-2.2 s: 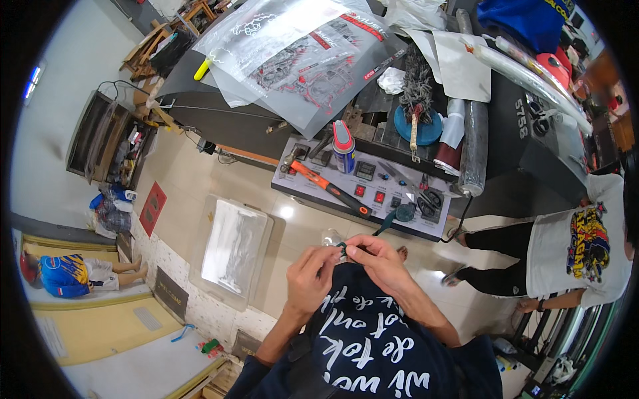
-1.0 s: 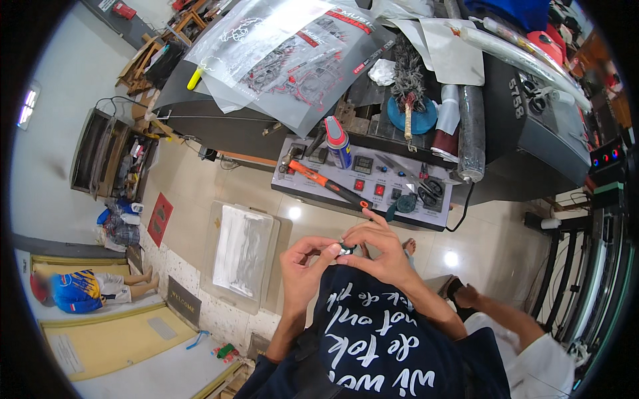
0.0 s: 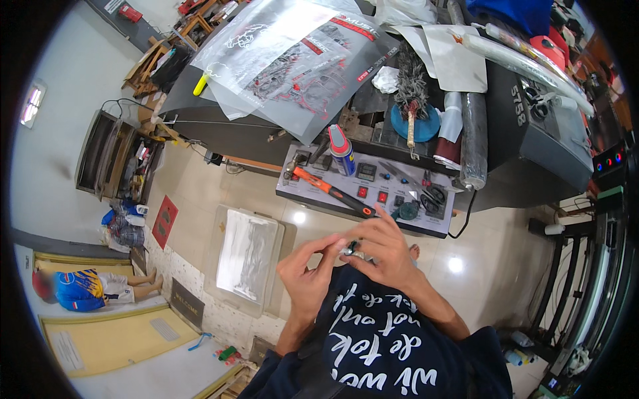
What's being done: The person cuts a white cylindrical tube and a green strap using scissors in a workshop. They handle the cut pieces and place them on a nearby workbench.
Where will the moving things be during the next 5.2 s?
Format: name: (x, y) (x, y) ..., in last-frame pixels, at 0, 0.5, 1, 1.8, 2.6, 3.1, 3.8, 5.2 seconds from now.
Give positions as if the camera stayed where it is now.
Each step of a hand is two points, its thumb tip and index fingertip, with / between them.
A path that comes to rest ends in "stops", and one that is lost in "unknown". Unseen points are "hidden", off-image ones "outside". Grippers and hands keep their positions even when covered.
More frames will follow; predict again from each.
white tube wrapped in clear plastic: (348, 251) (349, 236) (373, 223) (352, 204) (301, 213) (301, 227) (328, 245) (377, 264)
length of green strap: (352, 246) (369, 229) (378, 214) (363, 208) (328, 230) (320, 224) (334, 236) (337, 262)
left hand: (342, 244)/(335, 233) (357, 229)/(322, 210) (372, 223)/(369, 214) (353, 214)/(351, 204) (304, 208)/(304, 206) (311, 222)/(311, 223) (328, 237)/(321, 241) (328, 258)/(319, 270)
right hand: (349, 258)/(357, 250) (368, 215)/(368, 212) (378, 206)/(373, 201) (369, 210)/(368, 192) (354, 251)/(354, 244) (329, 240)/(328, 225) (337, 257)/(338, 233) (295, 298)/(287, 290)

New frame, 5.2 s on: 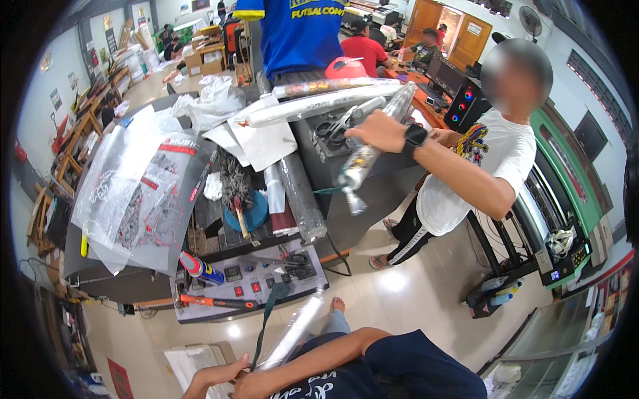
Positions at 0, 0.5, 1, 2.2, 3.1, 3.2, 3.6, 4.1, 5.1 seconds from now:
white tube wrapped in clear plastic: (290, 339) (268, 324) (261, 325) (263, 328) (264, 344) (264, 344) (266, 347) (281, 378) outside
rolled green strap: (280, 290) (287, 306) (295, 321) hidden hidden hidden hidden (263, 331) (224, 351)
left hand: (245, 355)/(250, 367) (283, 326)/(284, 314) (270, 321)/(274, 314) (259, 331)/(268, 333) (265, 337)/(274, 334) (265, 338)/(274, 335) (267, 340)/(274, 335) (277, 366)/(285, 363) outside
right hand: (248, 398)/(238, 395) (250, 397)/(243, 395) (243, 387)/(231, 381) (295, 350)/(287, 338) (305, 357)/(300, 343) (305, 358)/(298, 344) (307, 359)/(301, 345) (347, 355)/(349, 348) (344, 345)/(348, 343)

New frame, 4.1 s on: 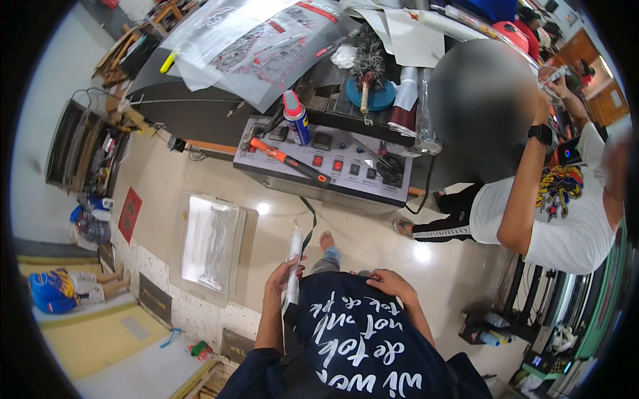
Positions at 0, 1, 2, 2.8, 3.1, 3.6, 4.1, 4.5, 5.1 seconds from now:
white tube wrapped in clear plastic: (294, 269) (250, 286) (271, 313) (219, 332) (215, 317) (221, 292) (182, 244) (179, 225) (180, 203)
rolled green strap: (310, 214) (258, 216) (300, 188) (303, 237) (368, 167) (351, 153) stops
length of green strap: hidden hidden (279, 301) (225, 304) (240, 303) (249, 275) (210, 230) (207, 213) (210, 197)
black-handled scissors: (379, 162) (379, 162) (379, 162) (379, 162) (379, 162) (379, 162) (384, 158) (399, 165) (276, 253)
left hand: (300, 255)/(307, 257) (256, 292)/(259, 293) (270, 315)/(268, 313) (230, 329)/(225, 326) (228, 320)/(224, 313) (239, 290)/(233, 287) (203, 243)/(201, 238) (199, 222)/(196, 218) (201, 204)/(199, 198)
right hand: (369, 283)/(373, 277) (362, 274)/(366, 275) (303, 193)/(300, 188) (305, 239)/(308, 240) (362, 175)/(370, 149) (370, 160)/(376, 150) (394, 170)/(398, 160) (394, 182)/(413, 171) (291, 258)/(280, 280)

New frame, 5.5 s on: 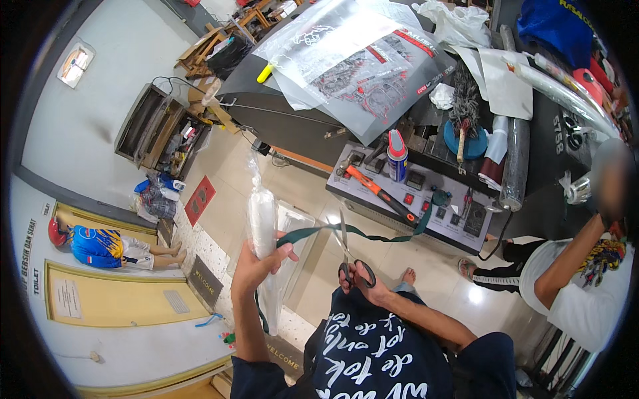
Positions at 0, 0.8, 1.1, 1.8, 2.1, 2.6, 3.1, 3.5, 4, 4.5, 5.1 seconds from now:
white tube wrapped in clear plastic: (264, 239) (266, 243) (270, 242) (284, 250) (295, 260) (300, 264) (330, 239) (372, 236) (377, 224) stops
length of green strap: (298, 235) (305, 251) (306, 251) (316, 260) (321, 266) (324, 274) (353, 251) (392, 248) (395, 245) (394, 240) (390, 247)
black-handled scissors: (348, 257) (355, 256) (355, 257) (361, 252) (362, 252) (359, 255) (371, 265) (404, 267) (402, 267) stops
left hand: (290, 247)/(287, 238) (290, 259)/(288, 257) (292, 259)/(288, 256) (300, 275)/(297, 272) (305, 284)/(302, 281) (309, 287)/(305, 284) (349, 252)/(347, 232) (386, 251)/(390, 245) (397, 236)/(392, 238) stops
right hand: (359, 263)/(344, 278) (368, 263)/(350, 279) (362, 264)/(354, 280) (372, 259)/(362, 275) (371, 257)/(361, 274) (370, 262)/(360, 276) (385, 282)/(375, 288) (427, 282)/(390, 292) (417, 285)/(386, 288) (412, 282)/(394, 284) (398, 282)/(393, 283)

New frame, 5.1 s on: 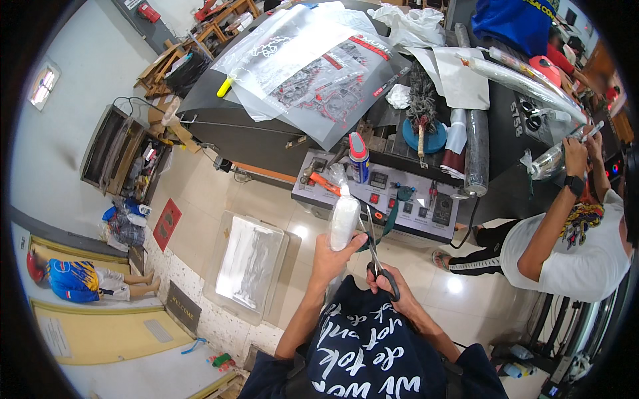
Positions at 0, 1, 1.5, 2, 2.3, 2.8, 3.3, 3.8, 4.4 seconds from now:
white tube wrapped in clear plastic: (343, 227) (349, 231) (315, 233) (311, 234) (298, 232) (315, 236) (320, 243) (258, 250) (350, 237)
rolled green strap: (404, 194) (404, 194) (404, 194) (404, 194) (365, 234) (403, 193) stops
length of green strap: (363, 245) (367, 246) (334, 241) (331, 242) (323, 232) (343, 241) (349, 251) (407, 218) (309, 232)
black-handled scissors: (375, 259) (380, 261) (439, 209) (433, 198) stops
left hand: (365, 237)/(361, 237) (365, 244)/(360, 243) (336, 243)/(334, 236) (332, 240)/(334, 234) (322, 234)/(321, 230) (336, 241)/(338, 237) (341, 248)/(343, 241) (257, 243)/(265, 231) (361, 211)/(358, 194)
right hand: (377, 278)/(372, 281) (373, 271)/(378, 278) (440, 228)/(453, 223) (362, 239)/(358, 228) (360, 222)/(354, 216) (361, 231)/(356, 217) (354, 245)/(354, 236) (480, 175)/(475, 172) (326, 192)/(326, 182)

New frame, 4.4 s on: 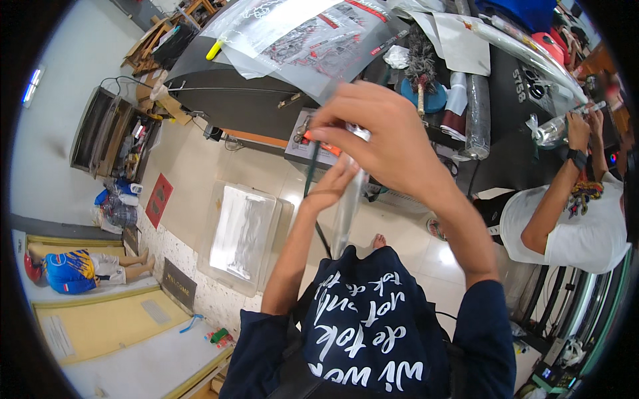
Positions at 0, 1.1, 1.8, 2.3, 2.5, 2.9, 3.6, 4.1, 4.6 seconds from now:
white tube wrapped in clear plastic: (349, 195) (355, 230) (361, 230) (364, 229) (368, 228) (388, 230) (389, 222) (375, 226) (325, 214)
length of green strap: (310, 180) (343, 211) (352, 213) (350, 213) (352, 213) (360, 218) (358, 220) (337, 234) (318, 232)
left hand: (363, 166)/(359, 150) (347, 216)/(359, 209) (357, 206)/(366, 200) (354, 212)/(360, 207) (352, 218)/(358, 210) (369, 224)/(359, 211) (359, 212)/(350, 216) (333, 225)/(333, 221) (306, 221)/(304, 210)
right hand: (330, 135)/(330, 125) (355, 194)/(359, 190) (369, 225)/(370, 222) (371, 218)/(372, 215) (375, 218)/(375, 216) (367, 228)/(370, 216) (359, 229)/(362, 223) (340, 237)/(344, 234) (327, 238)/(328, 233)

